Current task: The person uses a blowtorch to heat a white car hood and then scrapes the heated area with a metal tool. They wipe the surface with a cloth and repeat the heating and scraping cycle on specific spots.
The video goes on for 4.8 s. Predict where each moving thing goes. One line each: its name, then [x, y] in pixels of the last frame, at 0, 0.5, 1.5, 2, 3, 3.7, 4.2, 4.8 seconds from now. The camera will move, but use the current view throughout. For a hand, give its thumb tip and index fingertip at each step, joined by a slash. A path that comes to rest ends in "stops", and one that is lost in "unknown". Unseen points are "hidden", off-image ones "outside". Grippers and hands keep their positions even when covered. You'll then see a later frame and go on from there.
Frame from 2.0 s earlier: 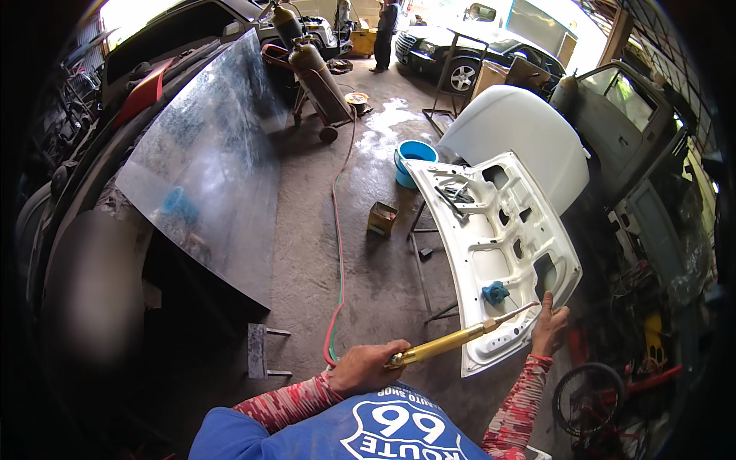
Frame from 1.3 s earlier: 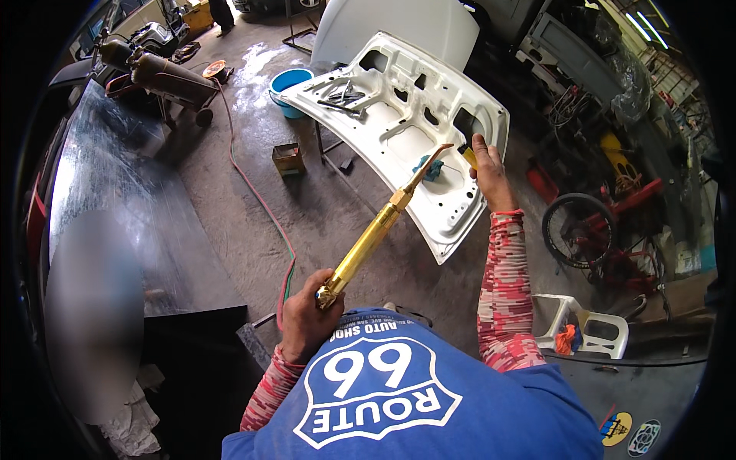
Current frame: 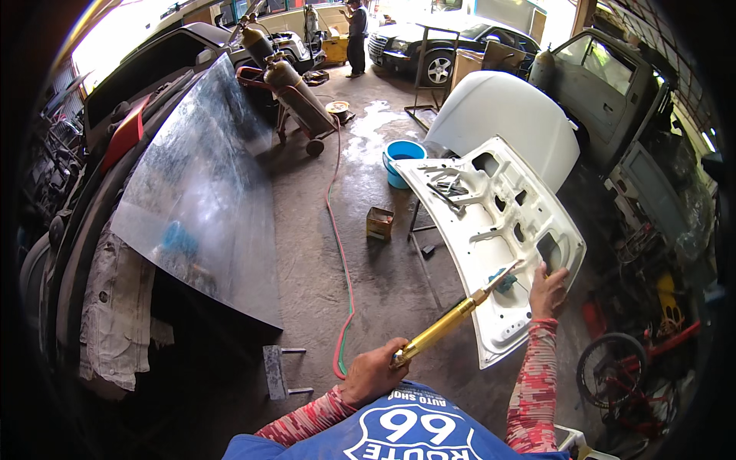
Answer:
brass blowtorch: [457, 314] [454, 313] [462, 319] [450, 311] [458, 312] [464, 322] stops
small yellow lighter: hidden hidden hidden hidden [447, 335] [466, 334] [516, 327] [513, 327]
right hand: [540, 262]/[555, 275] [558, 282]/[558, 300] [537, 261]/[547, 280] [558, 279]/[563, 296] [423, 342]/[424, 325] [460, 336]/[459, 326] [517, 328]/[516, 321] [511, 332]/[513, 324]

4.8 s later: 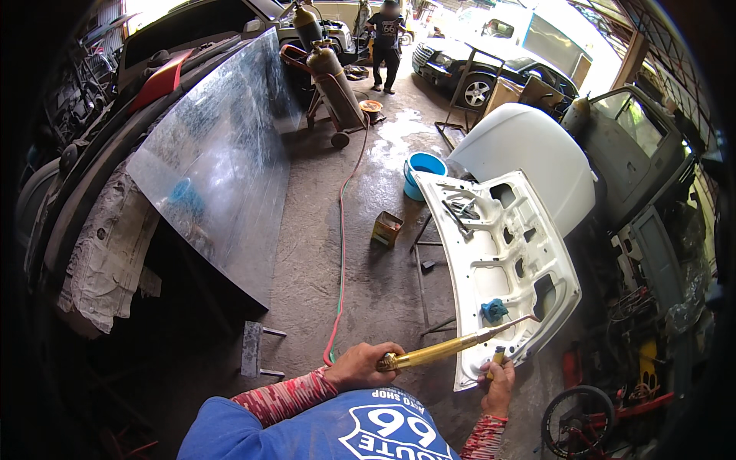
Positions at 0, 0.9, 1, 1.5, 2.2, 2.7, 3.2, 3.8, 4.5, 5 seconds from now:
brass blowtorch: [452, 346] [453, 339] [454, 340] [449, 329] [448, 335] [449, 337] [446, 335] [444, 336] [448, 348] [444, 341]
small yellow lighter: [497, 359] [465, 357] [456, 357] [498, 362] [515, 365] [523, 365] [529, 368] [535, 358] [540, 367] [559, 347]
right hand: [494, 363]/[497, 356] [467, 362]/[463, 360] [458, 358]/[452, 357] [498, 365]/[497, 360] [512, 370]/[514, 363] [521, 369]/[522, 364] [525, 372]/[528, 367] [537, 359]/[536, 359] [551, 361]/[540, 368] [560, 350]/[560, 349]

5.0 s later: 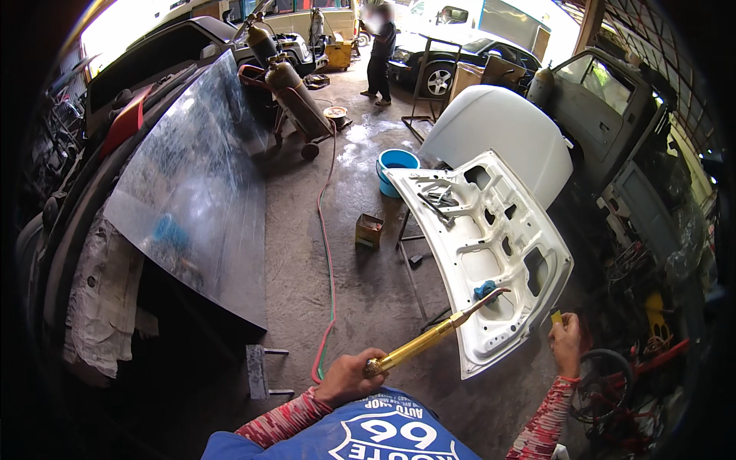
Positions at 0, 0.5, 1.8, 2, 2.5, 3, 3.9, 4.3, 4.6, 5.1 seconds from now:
brass blowtorch: [435, 333] [436, 335] [415, 322] [402, 314] [410, 324] [396, 307] [391, 328] [385, 311] [389, 318] [386, 326]
small yellow lighter: [557, 319] [548, 315] hidden hidden hidden hidden hidden hidden [496, 293] [494, 295]
left hand: [385, 377]/[384, 358] [389, 378]/[387, 361] [355, 353]/[356, 336] [346, 349]/[346, 331] [353, 352]/[356, 335] [345, 345]/[336, 323] [339, 358]/[340, 334] [336, 350]/[330, 330] [335, 355]/[335, 340] [331, 357]/[332, 343]
right hand: [558, 322]/[558, 320] [549, 315]/[553, 315] [508, 276]/[519, 300] [507, 280]/[519, 300] [501, 276]/[513, 303] [500, 298]/[505, 317] [499, 287]/[504, 302] [504, 290]/[510, 304] [495, 287]/[505, 291] [483, 277]/[501, 300]

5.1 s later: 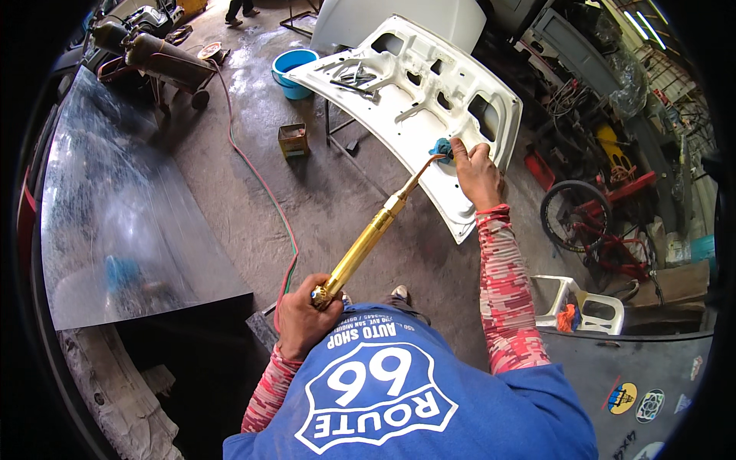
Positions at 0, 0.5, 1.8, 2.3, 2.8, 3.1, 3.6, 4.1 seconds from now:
brass blowtorch: [374, 232] [381, 231] [366, 220] [372, 222] [367, 223] [378, 234] [384, 224] [346, 208]
small yellow lighter: [468, 155] [468, 158] [362, 242] [370, 242] [364, 242] [463, 172] hidden hidden
left hand: [337, 296]/[328, 281] [341, 294]/[334, 275] [326, 287]/[321, 285] [341, 297]/[322, 274] [335, 296]/[322, 274] [334, 302]/[322, 280] [340, 292]/[333, 273] [326, 277]/[316, 270]
right hand: [453, 139]/[476, 157] [450, 141]/[480, 157] [338, 245]/[342, 259] [347, 246]/[350, 259] [345, 251]/[348, 261] [461, 171]/[455, 177] [451, 147]/[469, 161] [443, 186]/[467, 193]

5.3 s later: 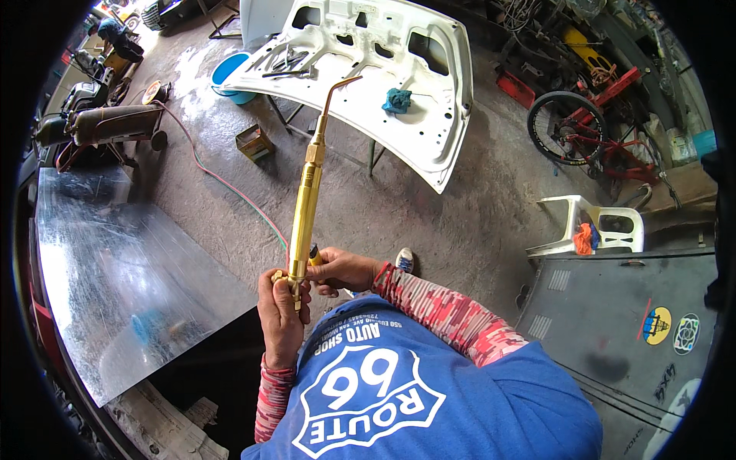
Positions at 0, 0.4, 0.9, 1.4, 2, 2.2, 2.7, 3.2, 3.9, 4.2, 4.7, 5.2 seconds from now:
brass blowtorch: [309, 190] [327, 167] [367, 143] [391, 138] [344, 110] [343, 104] [403, 109] [415, 110] [391, 84] [385, 74] [388, 68] [393, 64]
small yellow lighter: [315, 256] [346, 238] [385, 219] [401, 208] [343, 176] [353, 135] [412, 118] [420, 116] [395, 89] [390, 78] [393, 72] [394, 70]
left hand: [278, 278]/[292, 275] [303, 251]/[319, 250] [353, 221]/[364, 222] [369, 206]/[379, 210] [298, 165]/[312, 175] [292, 145]/[301, 157] [361, 128]/[350, 127] [379, 133]/[370, 132] [352, 103]/[348, 102] [345, 94]/[343, 92] [346, 91]/[345, 87] [352, 83]/[349, 81]
right hand: [305, 269]/[305, 279] [332, 257]/[318, 251] [375, 233]/[354, 222] [390, 225]/[370, 212] [329, 186]/[316, 174] [333, 131]/[327, 131] [397, 100]/[383, 113] [411, 97]/[398, 113] [385, 72]/[371, 84] [380, 62]/[366, 74] [383, 56]/[370, 65] [384, 54]/[374, 62]

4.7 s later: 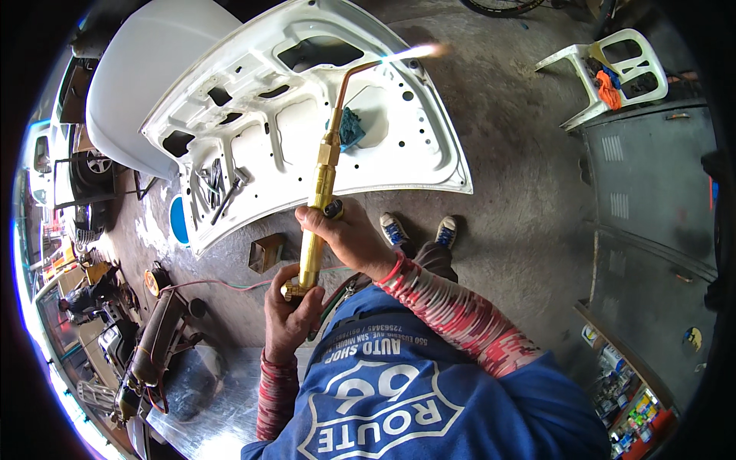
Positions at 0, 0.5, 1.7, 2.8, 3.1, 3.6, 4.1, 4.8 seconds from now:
brass blowtorch: [320, 198] [318, 187] [323, 197] [404, 163] [407, 160] stops
small yellow lighter: [333, 209] [331, 202] [335, 204] [408, 168] [414, 163] stops
left hand: [319, 288]/[309, 269] [316, 282]/[305, 262] [326, 288]/[316, 273] [394, 207]/[387, 199] [401, 201]/[394, 194] [406, 204]/[399, 194] stops
right hand: [301, 212]/[300, 226] [299, 204]/[299, 215] [304, 209]/[304, 222] [390, 165]/[390, 186] [397, 158]/[396, 181] [400, 163]/[399, 184] stops

